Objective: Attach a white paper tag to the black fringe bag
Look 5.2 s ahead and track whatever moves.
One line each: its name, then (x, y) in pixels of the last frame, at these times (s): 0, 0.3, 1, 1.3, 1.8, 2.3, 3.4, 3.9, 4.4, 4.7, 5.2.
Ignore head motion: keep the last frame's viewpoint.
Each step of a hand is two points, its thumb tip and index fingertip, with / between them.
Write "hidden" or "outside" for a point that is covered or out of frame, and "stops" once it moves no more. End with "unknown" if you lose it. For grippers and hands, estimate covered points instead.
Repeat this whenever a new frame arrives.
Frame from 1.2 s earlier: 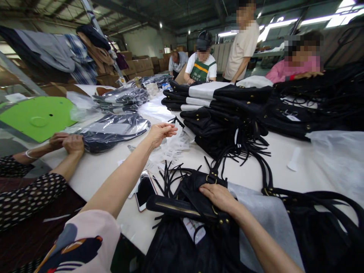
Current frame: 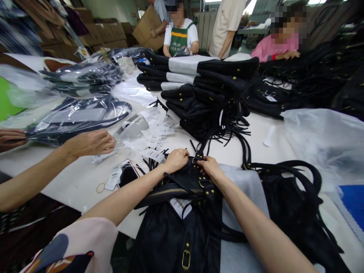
white paper barcode tag: (155, 155) (157, 157) (155, 159) (155, 159) (153, 163) (151, 164) hidden (155, 167) (159, 167) (194, 143) (210, 147)
left hand: (185, 158)/(189, 157) (182, 158)/(186, 157) (181, 160)/(184, 159) (180, 159)/(181, 158) (187, 162)/(193, 161) (180, 162)/(183, 163) (184, 163)/(187, 164) (184, 164)/(187, 166) (193, 165)/(194, 165) (194, 170)/(194, 152) (190, 170)/(191, 165)
right hand: (198, 162)/(199, 161) (201, 159)/(205, 160) (201, 159)/(205, 160) (201, 159)/(205, 160) (201, 159)/(205, 159) (201, 159)/(205, 161) (201, 159)/(204, 160) (201, 160)/(202, 160) (195, 160)/(196, 161) (239, 122)/(232, 131) (198, 164)/(201, 171)

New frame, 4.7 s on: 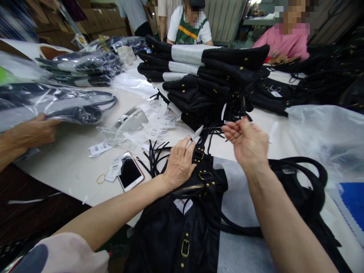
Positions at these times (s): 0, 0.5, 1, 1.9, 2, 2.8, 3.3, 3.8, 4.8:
white paper barcode tag: (196, 135) (212, 141) (212, 142) (217, 141) (217, 143) (225, 131) (211, 164) (207, 163) (208, 159)
left hand: (195, 163)/(195, 145) (191, 164)/(192, 159) (195, 157)/(195, 155) (191, 155)/(196, 156) (191, 156)/(196, 156) (190, 154)/(191, 155) (196, 153)/(195, 153) (203, 162)/(202, 161) (199, 157)/(198, 157)
right hand: (245, 114)/(237, 123) (199, 158)/(201, 164) (201, 159)/(203, 163) (221, 145)/(225, 141) (218, 147)/(226, 143) (219, 142)/(218, 139) (206, 160)/(200, 156) (203, 160)/(200, 155) (211, 151)/(203, 147)

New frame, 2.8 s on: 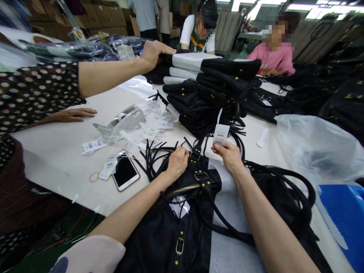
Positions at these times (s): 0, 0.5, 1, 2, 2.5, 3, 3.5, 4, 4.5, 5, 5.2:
white paper barcode tag: (221, 134) (207, 165) (203, 164) (204, 160) (200, 160) (197, 155) stops
left hand: (186, 155)/(188, 156) (193, 154)/(192, 154) (199, 162)/(198, 162) (196, 158)/(195, 158) (196, 158)/(195, 158) (194, 158)/(195, 159) (194, 157)/(196, 156) (195, 157)/(195, 158) (193, 156)/(196, 157) (192, 158)/(194, 160) (193, 158)/(197, 160)
right hand: (215, 144)/(214, 142) (202, 161)/(196, 156) (200, 161)/(197, 156) (207, 153)/(199, 149) (199, 153)/(196, 153) (198, 153)/(199, 153) (196, 155)/(198, 156) (196, 156)/(196, 155) (196, 154)/(198, 155) stops

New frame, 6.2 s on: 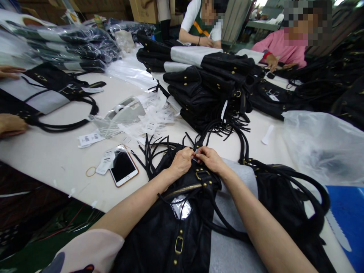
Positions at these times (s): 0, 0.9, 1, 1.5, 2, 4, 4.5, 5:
white paper barcode tag: (196, 153) (200, 157) (201, 159) (181, 164) hidden hidden hidden hidden
black fringe bag with gray wrap: (224, 213) (223, 214) (224, 214) (224, 217) (230, 220) hidden hidden (236, 208)
small white paper tag: hidden hidden hidden hidden hidden (302, 231) (301, 235) (362, 221)
left hand: (192, 155)/(195, 158) (191, 153)/(195, 155) (190, 153)/(194, 154) (182, 137)/(186, 143) (197, 153)/(194, 151) unknown
right hand: (197, 155)/(197, 157) (206, 157)/(206, 147) (207, 158)/(203, 148) (186, 162)/(184, 157) (181, 172)/(171, 172) (306, 214)/(317, 214) (303, 240)/(305, 230) outside/(363, 223)

